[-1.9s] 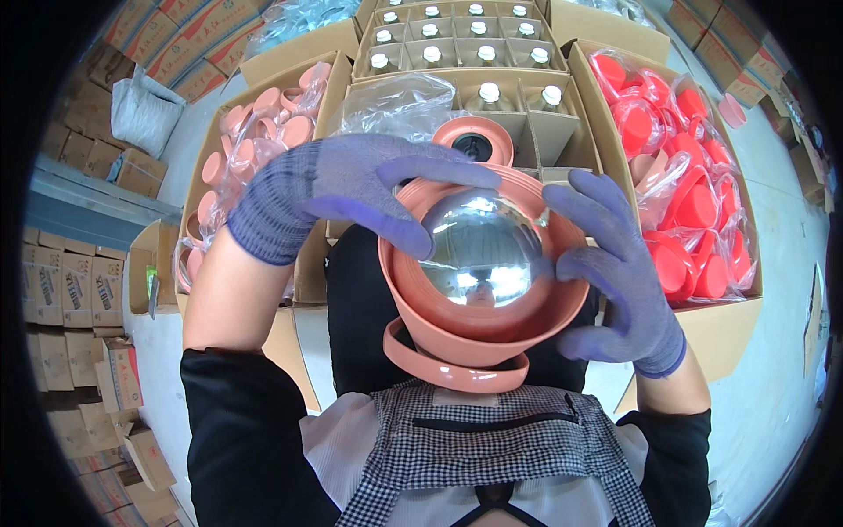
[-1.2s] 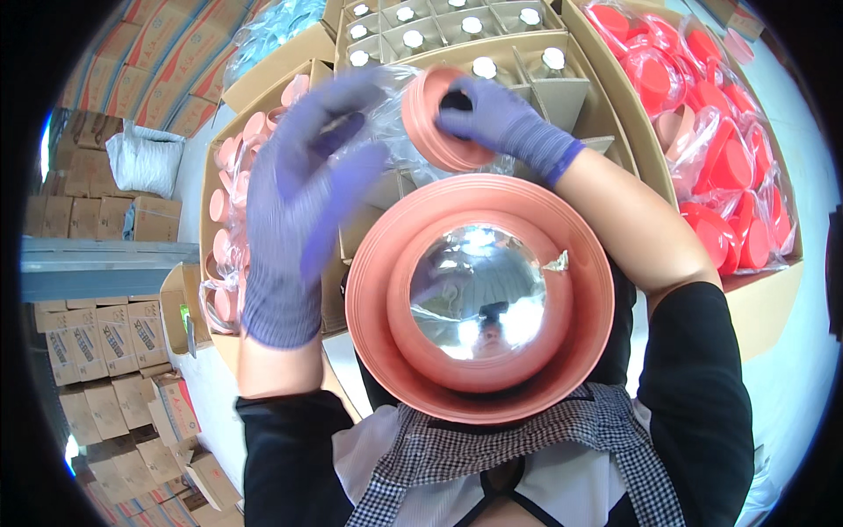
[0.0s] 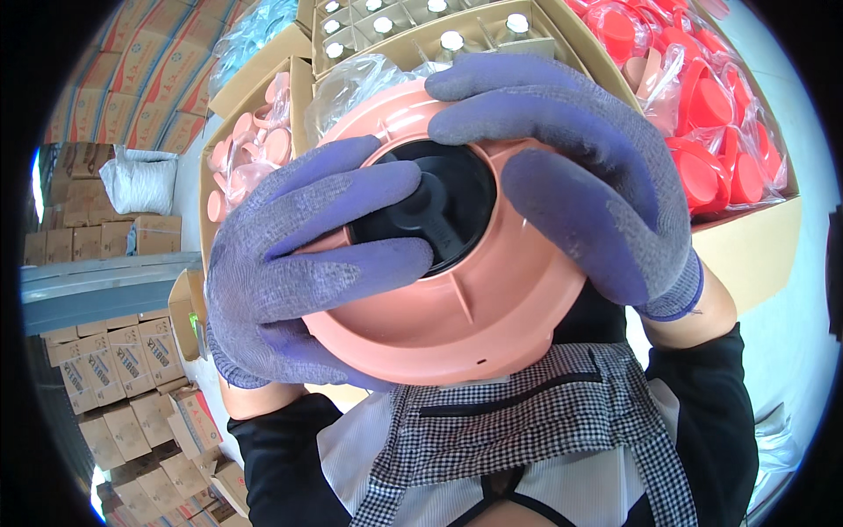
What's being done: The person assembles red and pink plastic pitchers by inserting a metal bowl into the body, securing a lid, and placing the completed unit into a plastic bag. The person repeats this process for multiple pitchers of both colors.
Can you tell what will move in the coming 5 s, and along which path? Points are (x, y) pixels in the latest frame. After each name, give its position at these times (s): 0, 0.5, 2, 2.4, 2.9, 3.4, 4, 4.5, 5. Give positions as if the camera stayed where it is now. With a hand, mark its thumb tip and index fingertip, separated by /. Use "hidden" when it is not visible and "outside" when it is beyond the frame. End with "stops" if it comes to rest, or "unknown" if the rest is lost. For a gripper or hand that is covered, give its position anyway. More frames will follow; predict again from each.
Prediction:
pink pitcher body with handle: (481, 356) (466, 338) (465, 261) (418, 227) (511, 239) (456, 240) (454, 233) (452, 254) (451, 223)
pink round lid with black center: (441, 231) (441, 220) (418, 182) (372, 159) (454, 145) (409, 142) (404, 151) (407, 167) (421, 112)
left hand: (419, 299)/(399, 263) (397, 370)/(417, 243) (359, 182)/(387, 129) (594, 156)/(539, 74) (565, 296)/(533, 141) (325, 156)/(342, 104) (340, 121)/(354, 68) (327, 134)/(348, 95) (335, 86)/(362, 84)
right hand: (524, 179)/(457, 132) (534, 174)/(472, 148) (459, 143)/(417, 80) (423, 98)/(388, 87) (463, 84)/(410, 83) (499, 138)/(436, 91) (450, 126)/(404, 83) (460, 135)/(413, 109) (437, 33)/(409, 39)

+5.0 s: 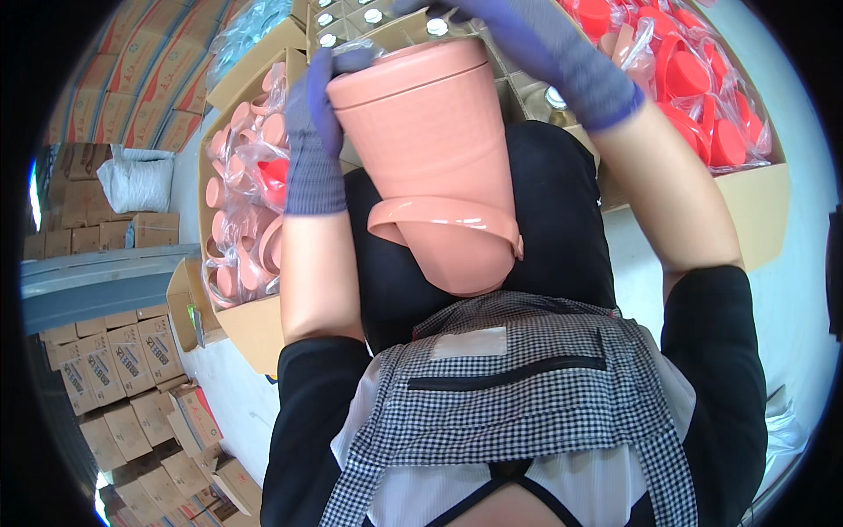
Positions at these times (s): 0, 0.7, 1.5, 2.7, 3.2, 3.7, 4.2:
pink pitcher body with handle: (439, 178) (432, 182) (434, 182) (567, 195) (469, 198) (468, 162) (480, 172)
pink round lid with black center: (406, 66) (392, 74) (398, 77) (630, 91) (522, 101) (419, 61) (451, 60)
left hand: (330, 56)/(355, 57) (323, 74)/(352, 59) (389, 101)/(380, 90) (494, 89)/(525, 99) (436, 57)/(474, 53) (382, 41)/(415, 46) (361, 59)/(400, 60)
right hand: (418, 3)/(396, 12) (430, 53)/(413, 49) (412, 25)/(370, 54) (631, 103)/(615, 86) (582, 93)/(570, 78) (472, 39)/(430, 17) (479, 20)/(477, 5)

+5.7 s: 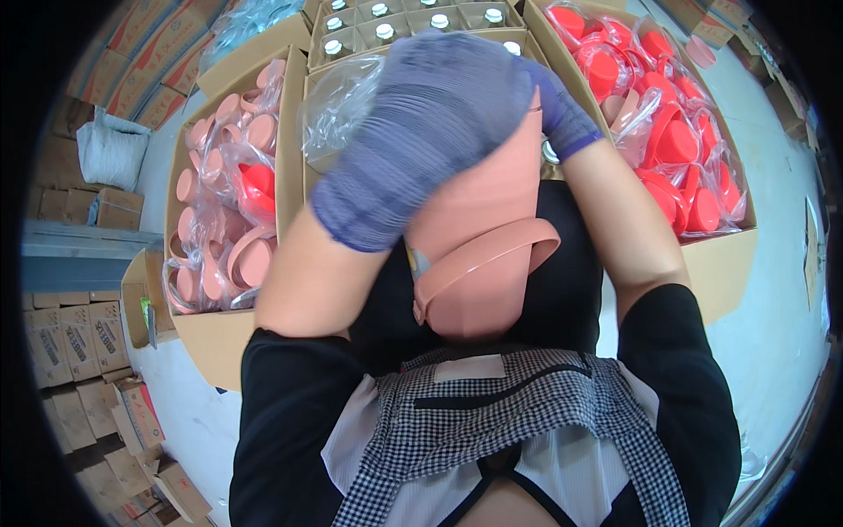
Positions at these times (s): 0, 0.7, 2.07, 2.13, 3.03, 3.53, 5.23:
pink pitcher body with handle: (481, 231) (479, 252) (476, 206) (471, 204) (446, 217) (430, 242) (457, 298)
pink round lid with black center: (507, 99) (443, 97) (482, 104) (480, 102) (455, 92) (459, 134) (511, 241)
left hand: (508, 96)/(488, 73) (598, 140)/(574, 98) (388, 80)/(403, 43) (402, 87)/(414, 45) (404, 87)/(424, 67) (380, 117)/(418, 100) (530, 181)/(540, 157)
right hand: (479, 79)/(461, 56) (511, 71)/(474, 63) (536, 73)/(498, 35) (525, 78)/(482, 41) (515, 61)/(480, 48) (535, 129)/(509, 122) (510, 251)/(529, 217)

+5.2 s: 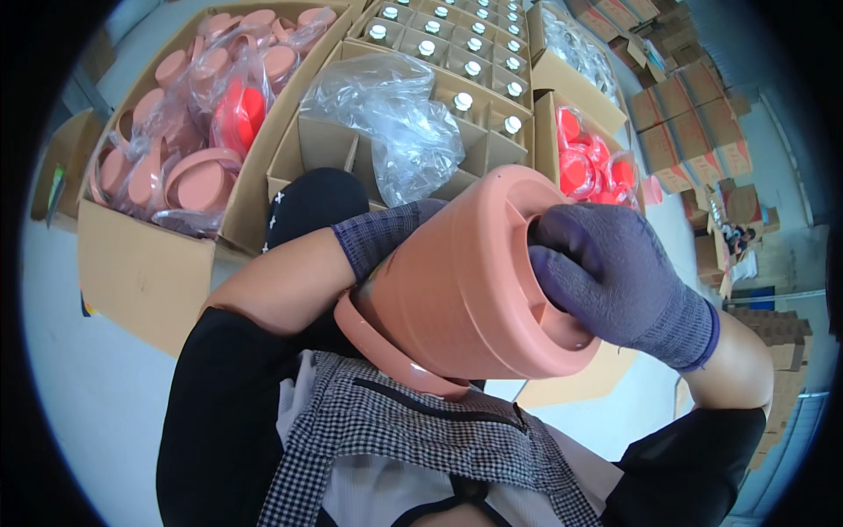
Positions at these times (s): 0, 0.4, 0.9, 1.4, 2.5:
pink pitcher body with handle: (441, 303) (440, 261) (440, 261) (440, 261) (490, 287)
pink round lid with black center: (533, 270) (522, 190) (522, 190) (522, 190) hidden
clear plastic bag: (389, 119) (397, 104) (431, 88) (541, 189) (537, 435)
left hand: (507, 235)/(514, 220) (384, 106)/(377, 88) (398, 97)/(397, 69) (352, 246)/(367, 220) (406, 168)/(405, 136)
right hand: (541, 276)/(546, 259) (496, 123)/(472, 127) (485, 165)/(457, 164) (515, 334)/(505, 308) (547, 336)/(511, 307)

